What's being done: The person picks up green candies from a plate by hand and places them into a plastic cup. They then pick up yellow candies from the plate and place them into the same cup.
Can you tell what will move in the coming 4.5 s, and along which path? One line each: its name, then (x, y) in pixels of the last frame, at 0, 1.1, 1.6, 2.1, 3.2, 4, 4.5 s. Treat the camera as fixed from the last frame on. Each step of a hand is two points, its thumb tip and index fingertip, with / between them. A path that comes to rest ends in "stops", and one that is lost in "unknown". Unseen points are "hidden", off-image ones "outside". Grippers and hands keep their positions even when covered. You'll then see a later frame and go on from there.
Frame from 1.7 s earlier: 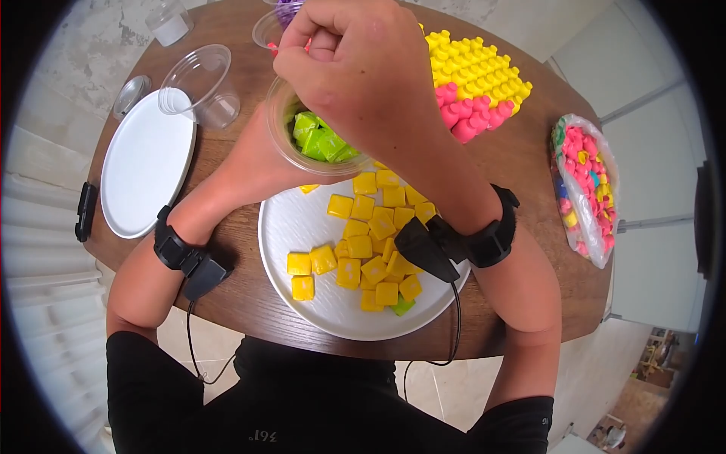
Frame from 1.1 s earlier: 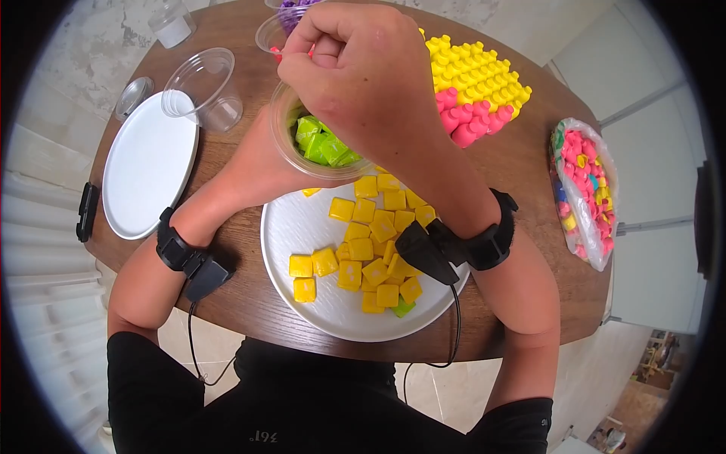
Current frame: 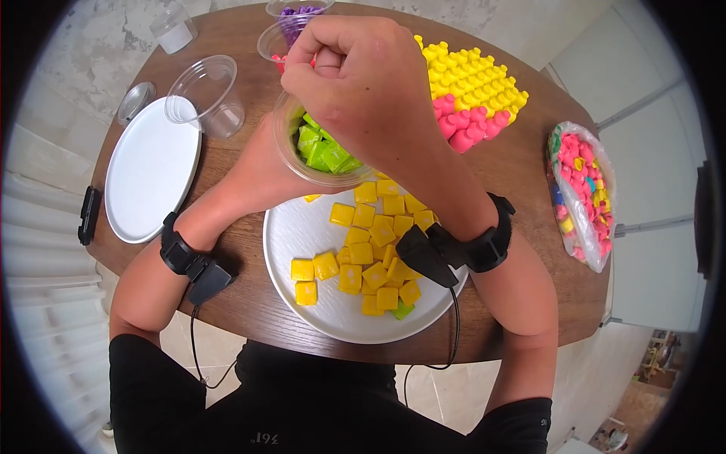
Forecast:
clear plastic cup of green candies: (326, 136) (316, 124) (320, 126) (303, 116) (348, 143) stops
green square candy: (403, 310) hidden hidden hidden (360, 141) (377, 147) (379, 140)
left hand: (354, 183)/(339, 107) (321, 157)/(333, 92) (328, 162)/(329, 86) (313, 146)/(318, 78) (361, 193)/(356, 112) (361, 194)/(353, 114) (364, 187)/(361, 104)
right hand: (295, 77)/(303, 78) (404, 318)/(418, 315) (410, 299)/(415, 300) (399, 183)/(428, 167) (382, 142)/(381, 118) (391, 144)/(395, 120) (415, 130)/(413, 103)

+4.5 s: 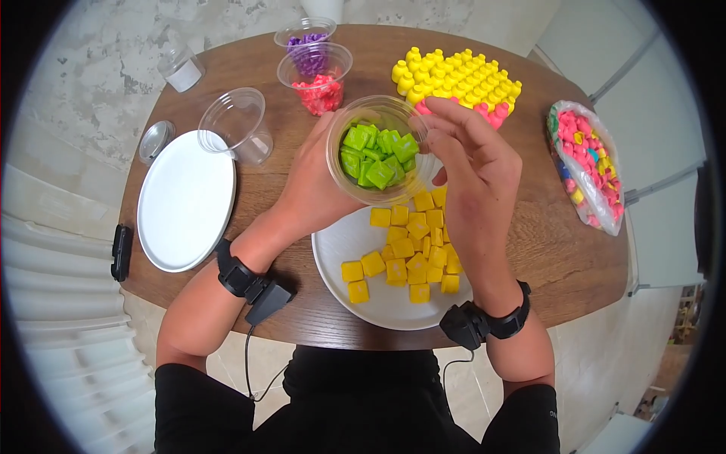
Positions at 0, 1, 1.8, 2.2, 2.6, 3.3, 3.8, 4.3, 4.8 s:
clear plastic cup of green candies: (378, 151) (193, 33) (237, 69) stops
clear plastic cup: (236, 126) (236, 126) (236, 126) (236, 126) (236, 126) (337, 110) (359, 137) stops
yellow square candy: hidden (351, 200) (351, 200) (351, 200) (351, 200) (372, 218) (415, 144) (383, 140) (363, 151)
left hand: (394, 190)/(381, 118) (239, 30)/outside (248, 81)/(238, 63) (212, 66)/(198, 39) (258, 154)/(236, 83) (364, 148)/(333, 38) (376, 183)/(345, 56) (377, 195)/(360, 90) (377, 188)/(354, 102)
right hand: (433, 133)/(427, 111) (492, 99)/(478, 99) (474, 103)/(461, 104) (464, 109)/(454, 114) (369, 221)/(347, 197) (375, 227)/(369, 213) (406, 153)/(409, 140) (387, 166)/(388, 148) (419, 146)/(420, 140)

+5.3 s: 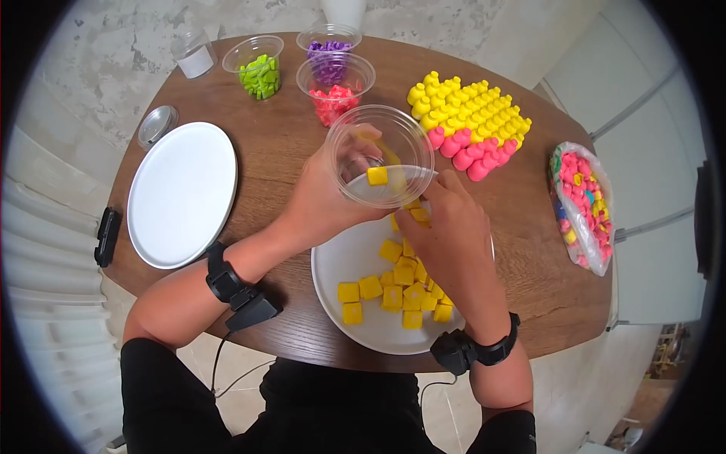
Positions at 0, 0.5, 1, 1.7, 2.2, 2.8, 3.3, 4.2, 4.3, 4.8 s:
yellow square candy: (412, 201) (429, 186) (450, 166) (404, 177) hidden hidden hidden hidden hidden hidden
yellow square candy: (398, 221) (398, 221) (398, 221) (398, 221) (398, 221) (398, 221) (400, 230) (398, 227) (406, 214) (461, 162)
right hand: (406, 214)/(415, 194) (408, 216)/(418, 203) (459, 171)/(454, 162) (416, 197)/(403, 177) (439, 183)/(436, 170) (388, 232)/(397, 210) (388, 237)/(394, 217) (398, 227)/(397, 212) (411, 214)/(407, 203) (472, 177)/(458, 155)

